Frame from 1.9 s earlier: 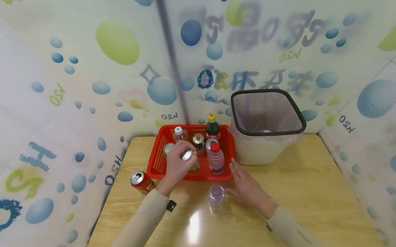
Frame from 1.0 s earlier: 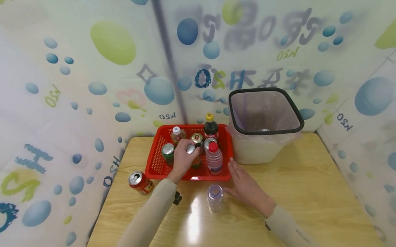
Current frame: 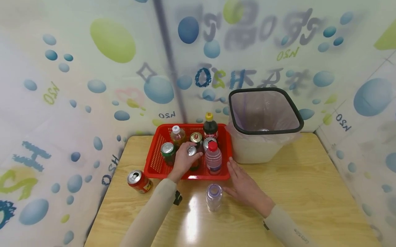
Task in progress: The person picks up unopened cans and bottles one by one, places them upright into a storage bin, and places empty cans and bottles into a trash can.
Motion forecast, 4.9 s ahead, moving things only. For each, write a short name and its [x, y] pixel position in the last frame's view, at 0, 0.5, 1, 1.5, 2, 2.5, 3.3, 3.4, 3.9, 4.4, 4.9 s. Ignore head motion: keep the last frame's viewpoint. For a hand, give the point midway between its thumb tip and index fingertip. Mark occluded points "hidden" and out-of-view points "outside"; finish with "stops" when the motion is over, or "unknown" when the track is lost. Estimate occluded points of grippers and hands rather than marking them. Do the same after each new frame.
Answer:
clear uncapped plastic bottle: [214, 197] [214, 197] [214, 197] [214, 197] [214, 197] [213, 199] [258, 174] [266, 168] [301, 114] [276, 108] [263, 119]
left hand: [195, 150] [185, 154] [179, 162] [177, 164] [176, 164] [174, 163] [178, 163] [178, 163] [177, 162] [176, 168] [179, 171]
right hand: [222, 177] [223, 176] [229, 171] [216, 184] [205, 192] [205, 196] [249, 167] [259, 159] [298, 101] [273, 97] [257, 115]

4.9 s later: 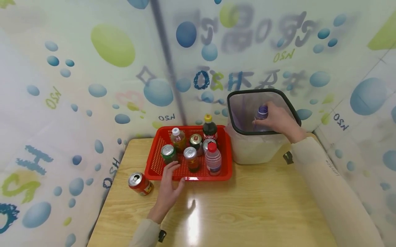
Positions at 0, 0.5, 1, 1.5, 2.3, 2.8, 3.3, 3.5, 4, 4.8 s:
clear uncapped plastic bottle: [260, 119] [240, 120] [240, 120] [240, 120] [240, 120] hidden hidden hidden hidden hidden
opened red can: [141, 185] [141, 185] [141, 185] [141, 185] [140, 184] [139, 184] [127, 177] [128, 168] [155, 140] [232, 102]
left hand: [179, 172] [176, 171] [160, 166] [139, 166] [133, 175] [136, 177] [120, 170] [122, 161] [151, 132] [232, 93]
right hand: [255, 115] [265, 106] [286, 114] unknown

